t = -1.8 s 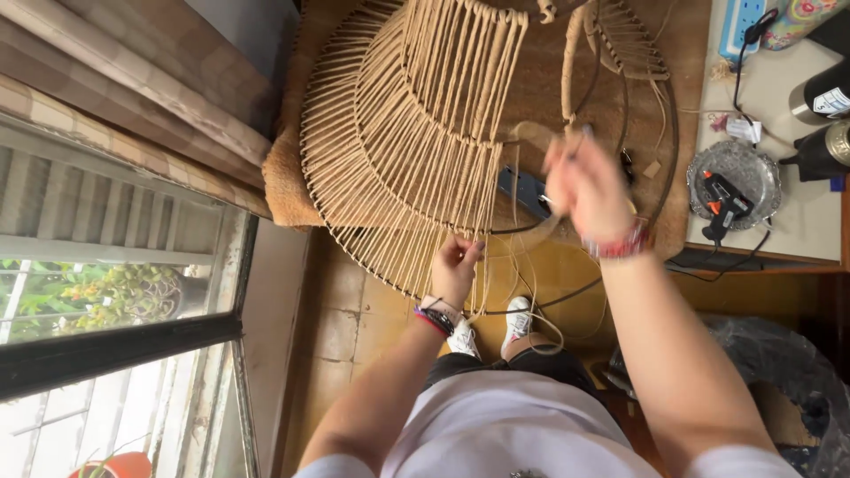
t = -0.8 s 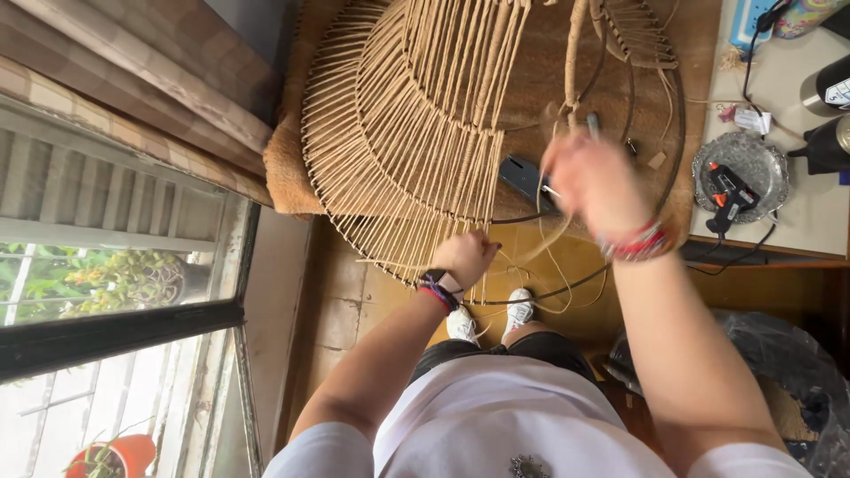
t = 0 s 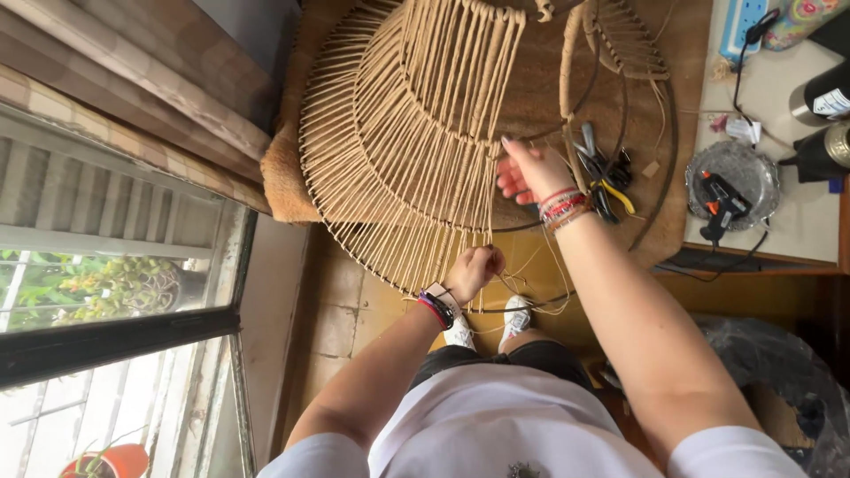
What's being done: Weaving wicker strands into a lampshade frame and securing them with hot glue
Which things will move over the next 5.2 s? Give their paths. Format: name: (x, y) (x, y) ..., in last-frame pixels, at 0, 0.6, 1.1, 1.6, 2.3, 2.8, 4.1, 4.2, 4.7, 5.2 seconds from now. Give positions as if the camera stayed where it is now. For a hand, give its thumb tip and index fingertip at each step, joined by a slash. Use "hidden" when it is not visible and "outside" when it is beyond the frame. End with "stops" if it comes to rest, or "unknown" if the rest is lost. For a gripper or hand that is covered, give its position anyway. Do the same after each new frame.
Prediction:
long tan wicker strand: (491, 232) (516, 242) (501, 239) (506, 245) (527, 249) (524, 254) (513, 237) (532, 263) (481, 204) (489, 180)
left hand: (492, 248)/(503, 269) (501, 247)/(492, 273) (498, 252)/(489, 278) (500, 251)/(489, 275) (500, 260)/(479, 270) (495, 260)/(474, 273) (498, 249)/(486, 273) (503, 259)/(482, 271) (469, 247)/(472, 229) (491, 250)/(489, 211)
right hand: (503, 143)/(500, 171) (531, 287)/(527, 291) (509, 319)/(507, 328) (531, 291)/(526, 287) (574, 192)/(547, 197) (562, 200)/(539, 196) (536, 263)/(520, 264) (566, 197)/(528, 191) (530, 163)/(519, 141) (508, 139)/(492, 139)

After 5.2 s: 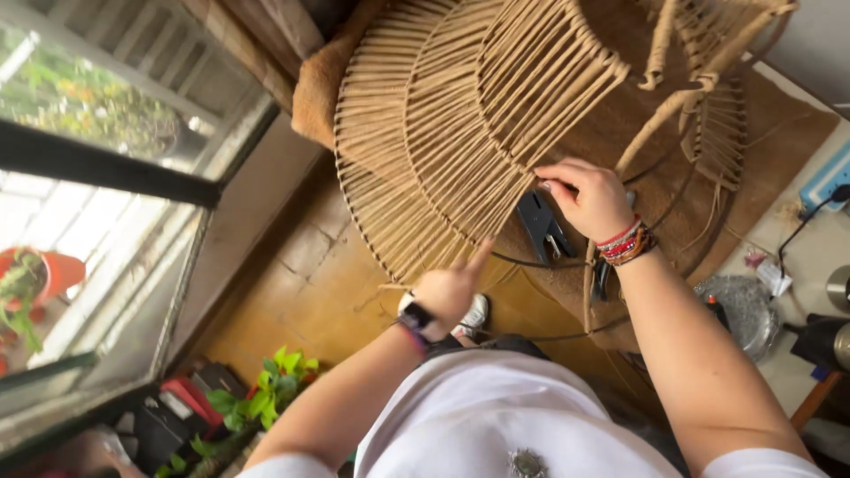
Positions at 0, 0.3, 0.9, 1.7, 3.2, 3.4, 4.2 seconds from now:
long tan wicker strand: (507, 212) (489, 229) (517, 195) (569, 139) (551, 234) (577, 206) (546, 233)
left hand: (473, 278)/(491, 241) (556, 220)/(540, 193) (622, 63)/(621, 59) (655, 44)/(650, 63) (531, 248)/(520, 260) (530, 255)/(511, 240) (519, 247)/(546, 248)
right hand: (547, 183)/(532, 175) (541, 169)/(544, 179) (605, 113)/(604, 124) (655, 102)/(625, 112) (536, 283)/(532, 291) (565, 241)/(549, 233) (532, 272)/(519, 273)

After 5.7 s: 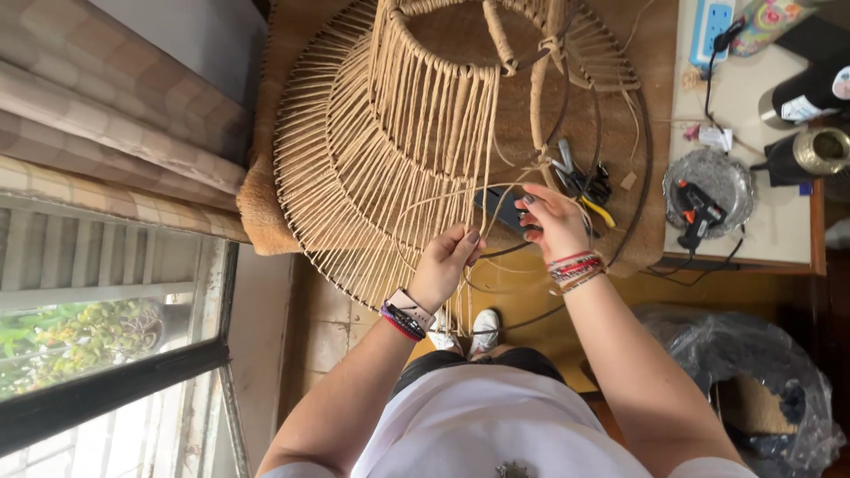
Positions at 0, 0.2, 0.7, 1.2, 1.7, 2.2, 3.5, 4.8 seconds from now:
long tan wicker strand: (498, 206) (499, 201) (511, 216) (502, 212) (499, 205) (524, 237) (517, 219) (511, 221)
left hand: (477, 232)/(487, 244) (479, 231)/(491, 244) (492, 228)/(506, 239) (499, 231)/(503, 239) (488, 223)/(503, 223) (494, 234)/(486, 230) (503, 242)/(500, 244) (477, 240)/(497, 239)
right hand: (528, 196)/(530, 185) (530, 173)/(531, 169) (533, 193)/(531, 191) (538, 232)/(516, 227) (508, 272)/(512, 280) (574, 150)/(561, 171) (534, 228)/(506, 225) (531, 274)/(536, 286)

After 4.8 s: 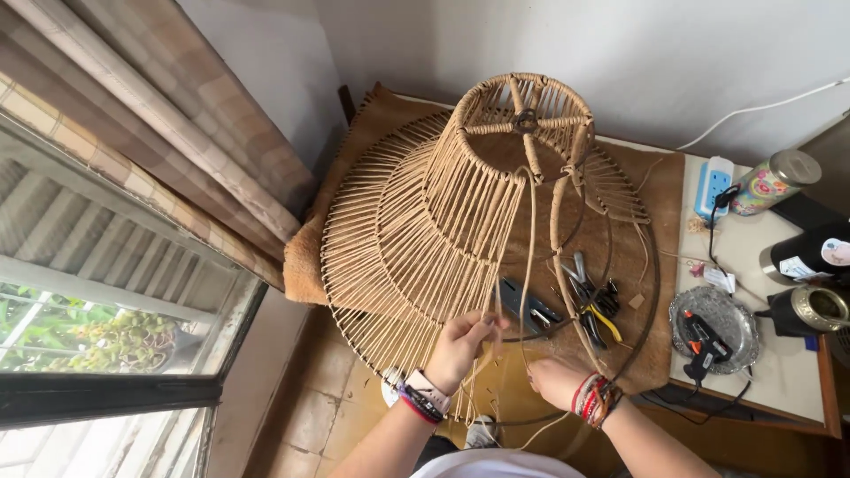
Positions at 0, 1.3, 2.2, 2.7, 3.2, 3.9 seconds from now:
long tan wicker strand: (522, 312) (520, 292) (515, 305) (534, 267) (545, 274) (556, 283)
left hand: (490, 319)/(507, 321) (499, 308)/(494, 314) (472, 319)/(476, 318) (501, 298)/(491, 308) (523, 269)/(523, 271) (511, 279)/(500, 262)
right hand: (535, 370)/(538, 383) (556, 216)/(538, 209) (494, 301)/(497, 310) (553, 310)/(564, 292) (529, 347)/(534, 354) (587, 248)/(558, 255)

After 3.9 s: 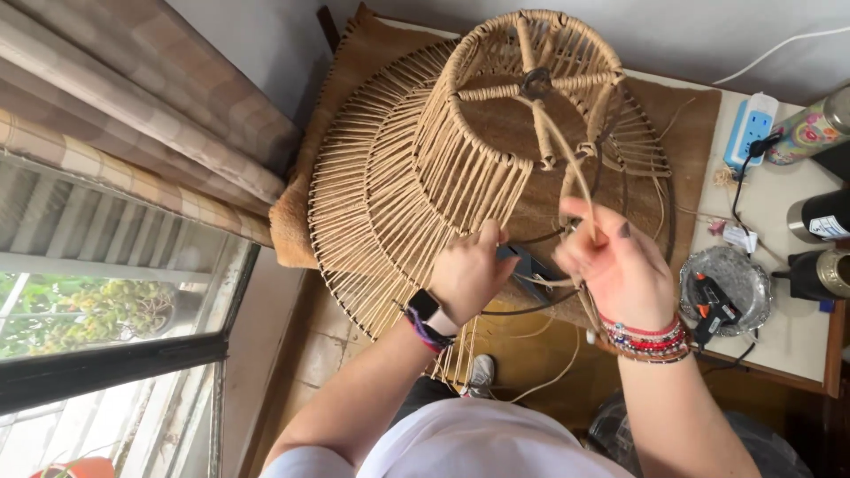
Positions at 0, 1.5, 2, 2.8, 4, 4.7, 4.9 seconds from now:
long tan wicker strand: (564, 279) (504, 256) (502, 236) (521, 284) (538, 306) (505, 284) (509, 280)
left hand: (514, 265)/(501, 247) (522, 170)/(526, 158) (544, 140)/(529, 148) (506, 315)/(504, 316) (515, 306)/(512, 312) (516, 320)/(500, 317) (521, 326)/(507, 320)
right hand: (603, 246)/(569, 253) (517, 210)/(516, 221) (509, 185)/(508, 192) (567, 200)/(534, 218) (538, 269)/(525, 262) (498, 256)/(487, 248) (512, 255)/(509, 244)

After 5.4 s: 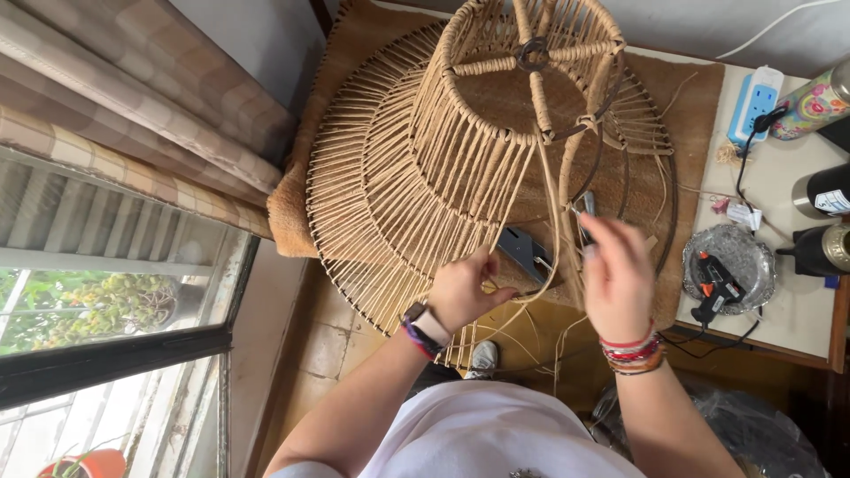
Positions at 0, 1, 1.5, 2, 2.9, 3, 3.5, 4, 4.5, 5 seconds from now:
long tan wicker strand: (545, 285) (523, 254) (535, 273) (514, 256) (532, 259) (553, 269) (528, 263) (506, 250) (535, 275) (537, 295)
left hand: (513, 294)/(495, 276) (505, 270)/(524, 266) (509, 261)/(503, 257) (513, 261)/(511, 280) (512, 275)/(497, 274) (504, 264)/(492, 263) (511, 281)/(499, 283) (509, 273)/(522, 288) (503, 283)/(482, 268) (518, 292)/(505, 291)
right hand: (583, 246)/(576, 213) (529, 314)/(530, 324) (550, 228)/(528, 234) (532, 258)/(507, 242) (558, 216)/(542, 218) (622, 201)/(599, 189) (541, 263)/(512, 244) (508, 319)/(514, 331) (558, 275)/(536, 248) (555, 266)/(528, 261)

